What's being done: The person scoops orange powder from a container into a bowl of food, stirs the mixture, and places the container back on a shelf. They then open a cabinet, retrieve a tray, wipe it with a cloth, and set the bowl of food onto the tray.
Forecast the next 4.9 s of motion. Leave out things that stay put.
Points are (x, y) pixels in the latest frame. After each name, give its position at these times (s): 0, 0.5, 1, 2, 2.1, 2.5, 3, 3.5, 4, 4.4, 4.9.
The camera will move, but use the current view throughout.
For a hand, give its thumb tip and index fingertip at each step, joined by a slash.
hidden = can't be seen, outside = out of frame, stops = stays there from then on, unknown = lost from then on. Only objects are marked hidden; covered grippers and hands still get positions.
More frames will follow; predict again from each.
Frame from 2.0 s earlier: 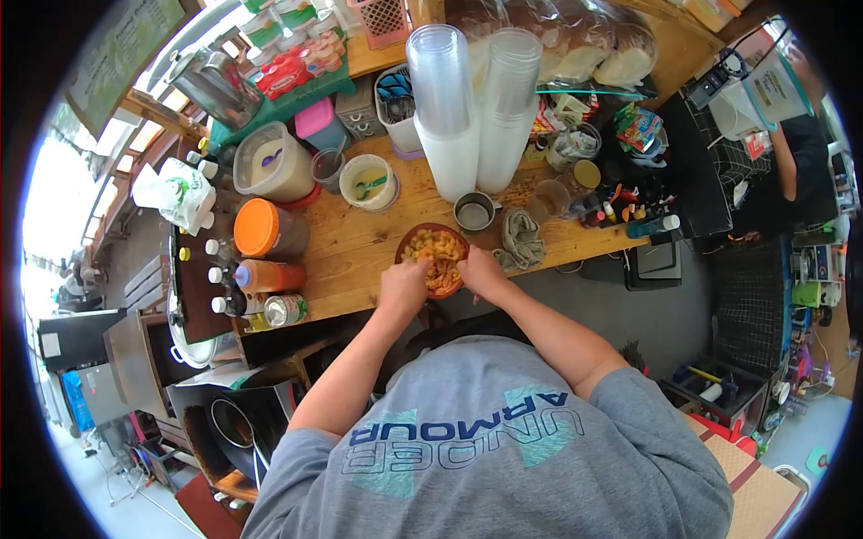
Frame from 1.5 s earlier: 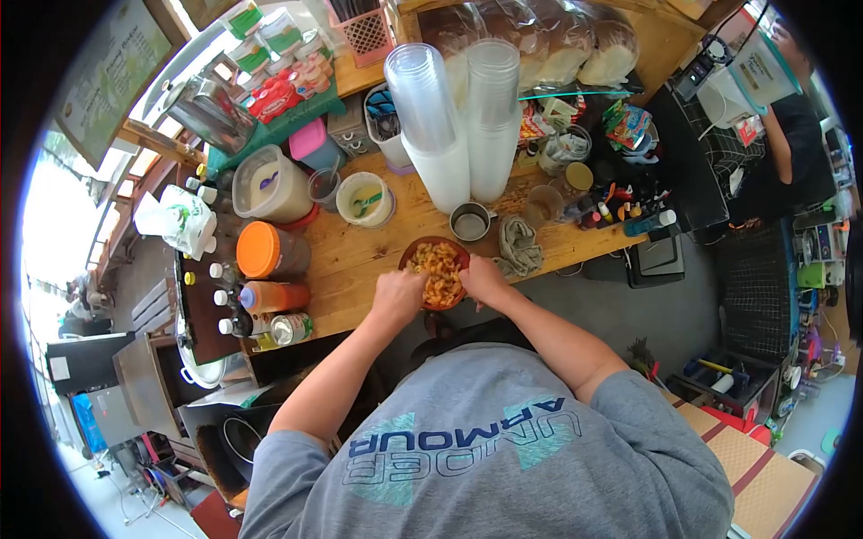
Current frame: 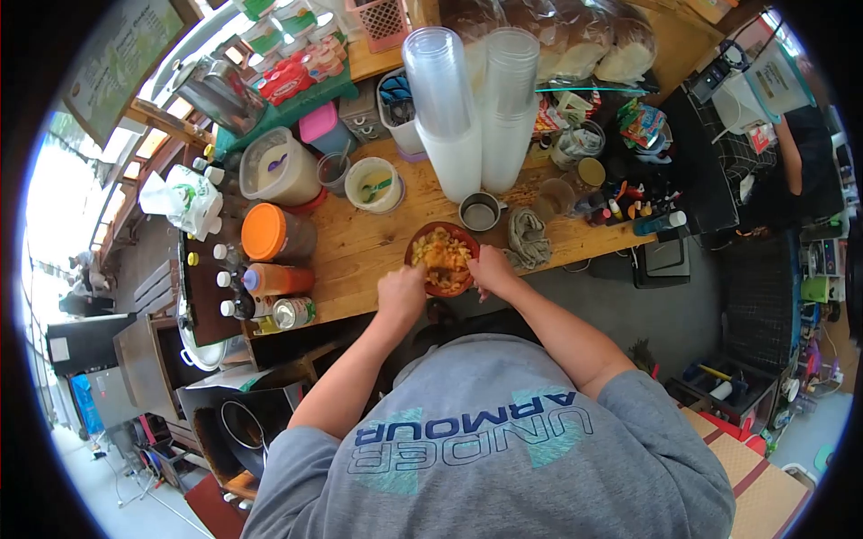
dark-handled stirring spoon: (429, 265) (431, 255) (436, 262) (445, 274) (435, 277) (446, 254) (433, 265) (428, 282) (428, 249) (428, 259) (429, 264)
left hand: (416, 284)/(421, 276) (419, 276)/(423, 268) (409, 270)/(408, 262) (428, 287)/(430, 282) (421, 292)/(424, 287) (428, 270)/(432, 261) (421, 274)/(422, 275) (409, 295)/(413, 292) (411, 268)/(417, 261) (418, 277)/(421, 273) (420, 281)/(421, 279)

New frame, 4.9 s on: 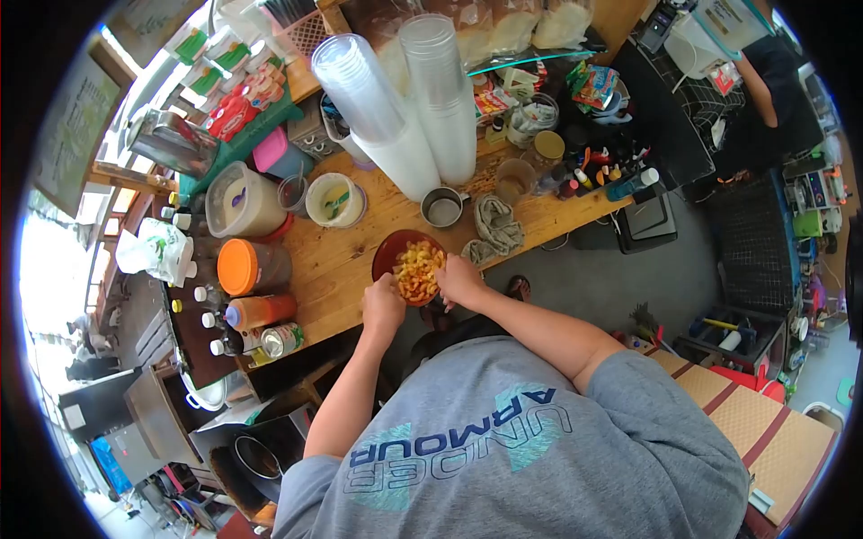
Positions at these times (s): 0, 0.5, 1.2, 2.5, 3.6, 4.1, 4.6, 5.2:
dark-handled stirring spoon: (399, 269) (400, 296) (395, 262) (391, 284) (385, 275) (394, 280) (396, 291) (398, 261)
left hand: (393, 288)/(394, 286) (389, 318)/(395, 303) (389, 279)/(391, 279) (383, 302)/(386, 296) (384, 294)/(387, 289) (381, 301)/(383, 294) (382, 310)/(386, 303) (388, 280)/(392, 275)

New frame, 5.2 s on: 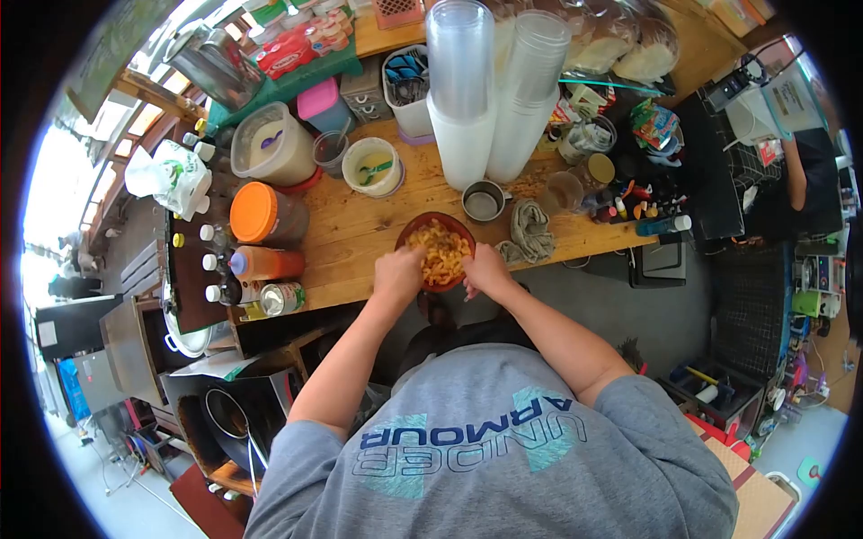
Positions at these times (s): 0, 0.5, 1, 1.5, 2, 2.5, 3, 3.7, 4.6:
dark-handled stirring spoon: (429, 244) (415, 237) (423, 250) (431, 263) (436, 268) (421, 239) (422, 263) (412, 241) (430, 268)
left hand: (415, 261)/(419, 257) (402, 254)/(405, 244) (405, 278)/(406, 276) (416, 288)/(423, 271) (421, 282)/(426, 274) (404, 257)/(405, 252) (403, 276)/(407, 271) (400, 260)/(405, 254) (412, 286)/(417, 279)

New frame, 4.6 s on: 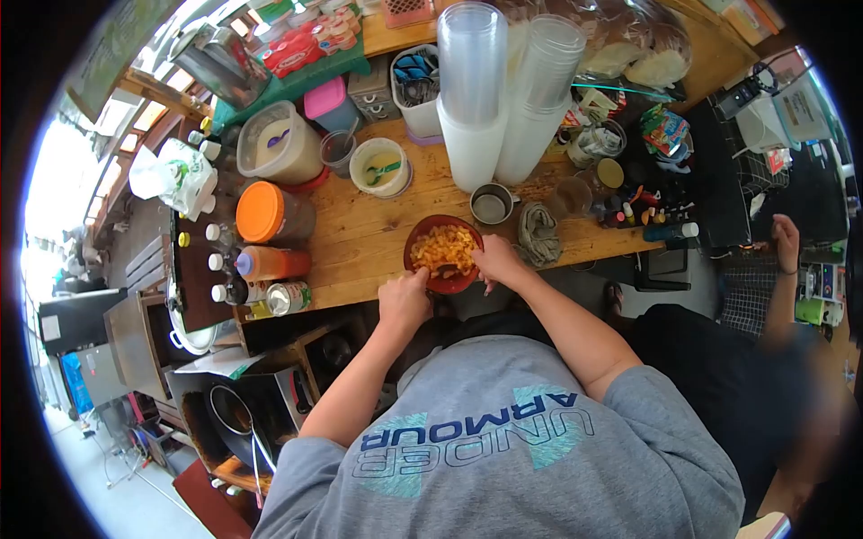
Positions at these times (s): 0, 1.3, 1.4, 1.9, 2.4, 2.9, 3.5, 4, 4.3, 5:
red-brown bowl of food: (444, 253) (432, 249) (429, 249) (427, 248) (420, 245) stops
dark-handled stirring spoon: (437, 271) (420, 243) (419, 241) (427, 233) (403, 232) (402, 243) (401, 254) (368, 278) stops
left hand: (418, 289)/(424, 282) (403, 262)/(413, 254) (405, 261)/(416, 250) (411, 242)/(417, 239) (388, 242)/(391, 239) (393, 258)/(398, 254) (384, 271)/(386, 267) unknown
right hand: (475, 252)/(480, 266) (461, 260)/(464, 267) (456, 264)/(459, 271) (464, 252)/(464, 254) (457, 252)/(459, 261) (442, 260)/(442, 278) (452, 263)/(451, 265) (525, 288)/(521, 268) (565, 298)/(560, 271) (490, 355)/(499, 273)

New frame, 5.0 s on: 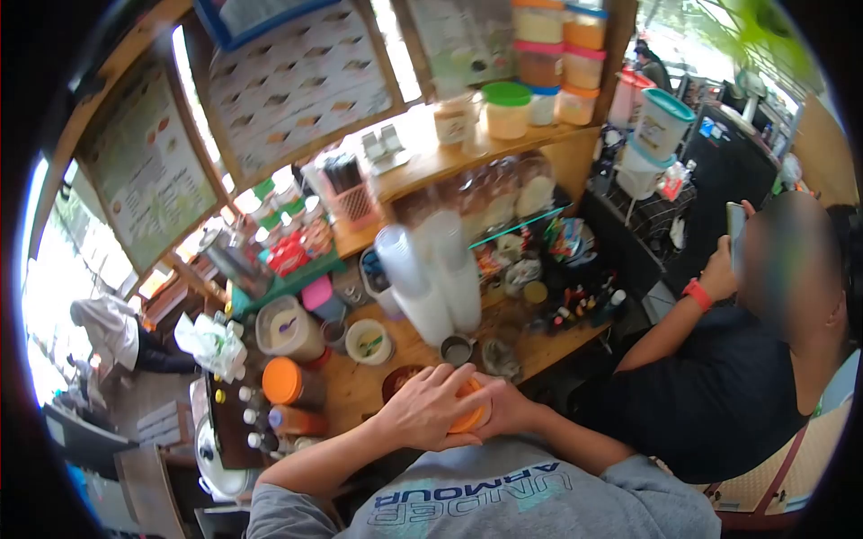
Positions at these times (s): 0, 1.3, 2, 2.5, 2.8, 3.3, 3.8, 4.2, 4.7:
clear container of orange powder: (468, 408) (413, 394) (427, 390) (434, 388) (448, 385) (458, 391) (451, 392) (444, 390) (403, 375)
orange lid of the powder container: (462, 403) hidden hidden hidden hidden hidden hidden hidden (381, 400)
small metal scoop spoon: hidden (394, 392) (415, 392) (419, 394) (395, 384) (404, 383) (399, 385) (397, 384) (388, 374)
left hand: (480, 435)/(492, 392) (394, 405)/(383, 404) (406, 396)/(401, 399) (412, 397)/(407, 400) (388, 392)/(385, 395) (400, 388)/(396, 392) (393, 391)/(390, 395) (393, 393)/(392, 394) (367, 375)/(392, 361)
right hand: (461, 436)/(450, 382) (398, 416)/(408, 371) (427, 410)/(426, 367) (436, 408)/(434, 365) (447, 405)/(451, 365) (456, 411)/(461, 373) (450, 411)/(453, 375) (443, 409)/(445, 373) (389, 403)/(392, 359)

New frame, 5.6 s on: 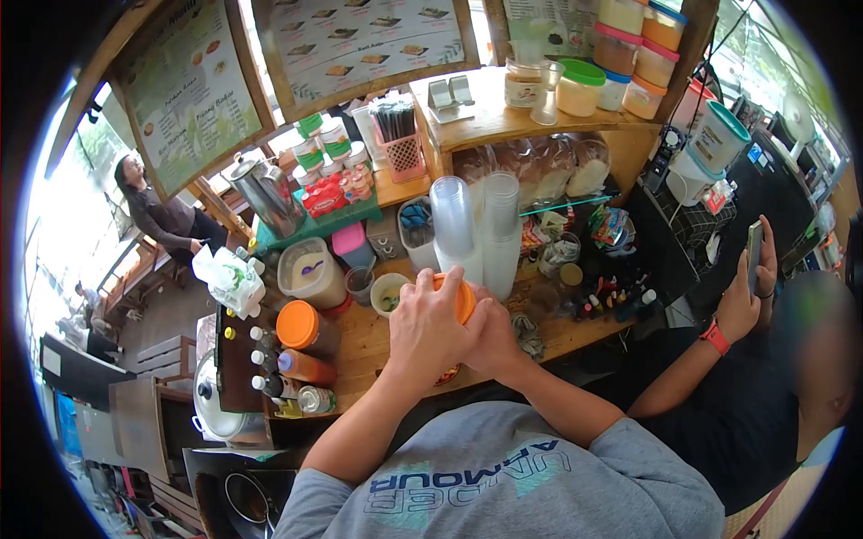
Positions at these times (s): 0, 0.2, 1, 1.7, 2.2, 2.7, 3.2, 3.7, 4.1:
red-brown bowl of food: (442, 375) (442, 375) (442, 375) (442, 375) (442, 375) (442, 375) (442, 375) (442, 375) (429, 355)
dark-handled stirring spoon: (385, 370) (385, 370) (385, 370) (385, 370) (385, 370) (385, 370) (385, 370) (406, 355) (402, 353)
clear container of orange powder: (454, 306) (480, 324) (510, 331) (504, 295) (533, 310) (608, 50) (582, 45) (576, 59) (576, 59)
orange lid of the powder container: (452, 296) (474, 313) (510, 313) (504, 277) (534, 281) (611, 24) (584, 22) (572, 30) hidden
left hand: (481, 307)/(458, 271) (490, 333)/(493, 284) (530, 342)/(543, 303) (519, 300)/(525, 260) (533, 333)/(560, 267) (408, 363)/(395, 337) (395, 361)/(381, 345) (405, 359)/(402, 361) (400, 368)/(400, 364)
right hand: (438, 331)/(454, 286) (458, 346)/(455, 294) (503, 361)/(468, 308) (478, 322)/(475, 266) (562, 341)/(496, 283) (589, 46)/(621, 33) (579, 44)/(604, 27) (468, 321)/(472, 320) (455, 369)/(460, 373)

